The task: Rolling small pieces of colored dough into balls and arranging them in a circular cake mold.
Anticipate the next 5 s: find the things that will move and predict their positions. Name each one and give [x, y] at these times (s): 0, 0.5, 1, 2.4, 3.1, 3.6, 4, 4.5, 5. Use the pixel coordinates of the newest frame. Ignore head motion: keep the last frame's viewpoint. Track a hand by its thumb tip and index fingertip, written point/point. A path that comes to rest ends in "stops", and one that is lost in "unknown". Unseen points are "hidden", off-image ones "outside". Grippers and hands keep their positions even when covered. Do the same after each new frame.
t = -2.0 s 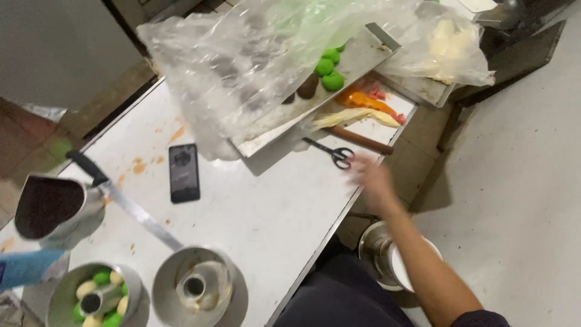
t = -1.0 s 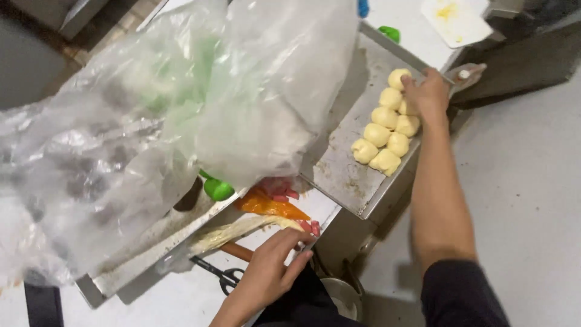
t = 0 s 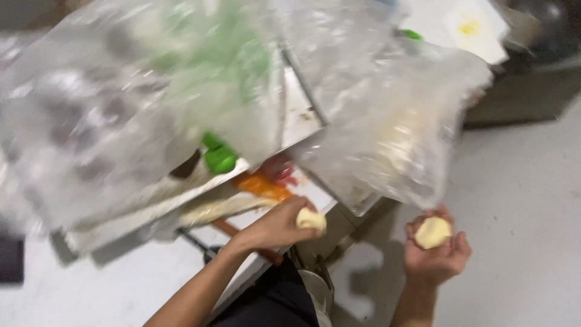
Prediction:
cream dough ball: [310, 220] outside hidden outside outside outside outside outside outside
cream dough ball: [432, 233] outside hidden [161, 312] outside outside outside outside outside
left hand: [319, 228]/[315, 210] outside outside outside outside outside outside [156, 326]/[152, 314] outside/[135, 319]
right hand: [459, 230]/[442, 208] outside outside [155, 309]/[157, 297] outside outside outside outside/[172, 320] outside

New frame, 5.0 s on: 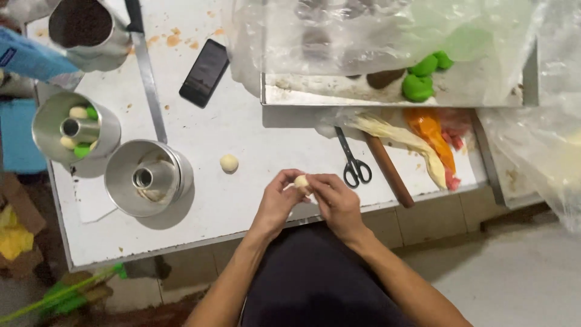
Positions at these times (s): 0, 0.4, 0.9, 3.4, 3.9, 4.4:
small clear plastic sheet: [540, 159] [540, 159] [540, 159] [540, 159] [540, 159] outside
cream dough ball: [302, 183] [291, 180] [261, 182] [230, 135] stops
left hand: [307, 184]/[303, 171] [303, 188]/[300, 172] [270, 192]/[272, 173] [402, 48]/[406, 36] unknown
right hand: [310, 187]/[306, 176] [304, 186]/[299, 180] [274, 188]/[273, 178] unknown

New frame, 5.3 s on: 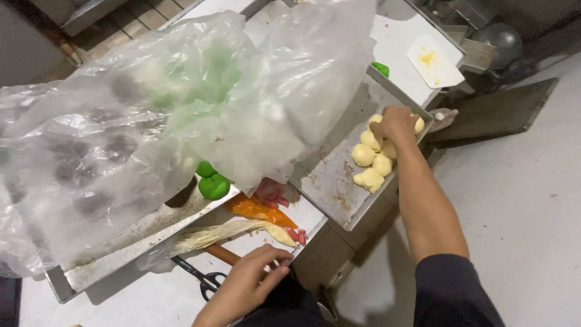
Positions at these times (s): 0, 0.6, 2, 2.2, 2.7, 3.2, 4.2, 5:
small clear plastic sheet: [304, 86] [361, 114] hidden hidden hidden [282, 223] stops
cream dough ball: hidden [390, 135] outside outside outside hidden hidden outside
left hand: [287, 267]/[293, 261] [374, 167]/[372, 138] outside outside outside outside outside outside
right hand: [371, 119]/[386, 115] [413, 135]/[418, 116] outside/[178, 312] outside outside outside outside outside

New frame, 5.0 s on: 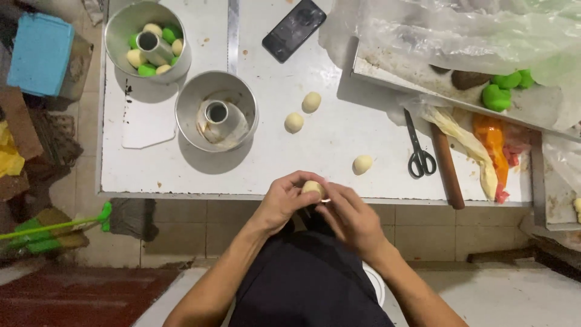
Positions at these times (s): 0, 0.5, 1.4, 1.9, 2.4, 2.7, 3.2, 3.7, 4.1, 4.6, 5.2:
large clear plastic sheet: [458, 36] [458, 36] [458, 36] [458, 36] [458, 36] [458, 36] [458, 36] outside outside [413, 18] [413, 18]
cream dough ball: [312, 190] [312, 197] [334, 152] [284, 81] stops
cream dough ball: [362, 164] [362, 164] [364, 163] [365, 163] [371, 158] [373, 155] [322, 110] [310, 78] stops
green dough ball: [496, 97] [496, 97] [496, 97] [496, 97] [496, 97] [496, 97] [496, 97] [500, 92] outside outside [404, 161]
green dough ball: [507, 80] [507, 80] [507, 80] [507, 80] [507, 80] [507, 80] [507, 80] [507, 80] [507, 80] [512, 77] [328, 165]
left hand: [322, 198]/[322, 180] [311, 196]/[316, 183] [348, 155]/[340, 134] [363, 173]/[375, 155] [385, 166]/[378, 149] [386, 155]/[385, 149] [349, 112]/[341, 94] [520, 80]/[546, 45] outside [521, 92]/[527, 59] [341, 172]/[339, 151]
right hand: [319, 204]/[319, 187] [314, 210]/[320, 182] [362, 150]/[362, 137] [390, 170]/[390, 155] [392, 160]/[391, 149] [398, 151]/[393, 147] [437, 120]/[434, 105] [487, 101]/[509, 101] [576, 115]/outside outside [388, 169]/[400, 145]

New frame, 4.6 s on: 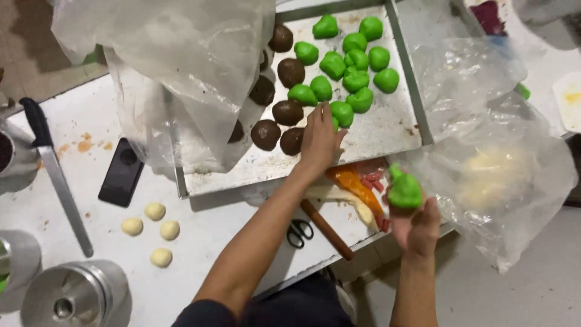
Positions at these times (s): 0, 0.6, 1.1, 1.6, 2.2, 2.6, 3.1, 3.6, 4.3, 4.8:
green dough ball: [404, 190] [255, 269] [229, 288] [232, 260] [243, 271] [240, 272] stops
green dough ball: [330, 123] [208, 285] [196, 291] [193, 280] [180, 302] [189, 278] [181, 323] [195, 307] [204, 222] [203, 221]
left hand: [342, 135]/[329, 108] [219, 291]/[208, 271] [206, 301]/[198, 299] [200, 286]/[192, 278] [190, 298]/[183, 297] [193, 283]/[183, 286] outside/[179, 306] [191, 324]/[189, 297] [221, 246]/[208, 227] [237, 288]/[237, 259]
right hand: [435, 200]/[408, 176] [249, 278]/[247, 251] [223, 293]/[227, 278] [226, 266]/[230, 255] [233, 271]/[236, 263] [223, 262]/[230, 254] outside outside/[163, 311] [254, 259]/[256, 237] [240, 279]/[241, 270]

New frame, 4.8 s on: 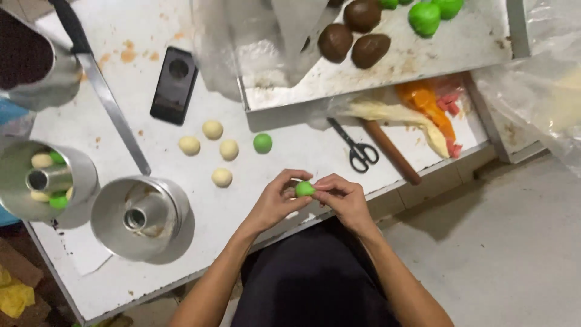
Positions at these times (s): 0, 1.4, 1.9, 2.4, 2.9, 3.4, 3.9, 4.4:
green dough ball: [304, 189] [290, 148] stops
green dough ball: hidden [382, 70] [296, 184] [258, 220] [266, 224] [247, 211] [245, 214] [244, 217]
green dough ball: hidden outside outside [317, 183] [308, 209] [312, 182] [313, 188] [313, 194]
left hand: [312, 200]/[309, 174] [379, 54]/[379, 47] [300, 176]/[296, 166] [275, 223]/[255, 207] [276, 220]/[269, 208] [262, 215]/[255, 208] [277, 210]/[270, 207] [257, 216]/[248, 211]
right hand: [313, 193]/[313, 185] outside outside [319, 184]/[318, 158] [298, 213]/[307, 190] [298, 190]/[306, 181] [287, 194]/[288, 189] [301, 198]/[307, 186]

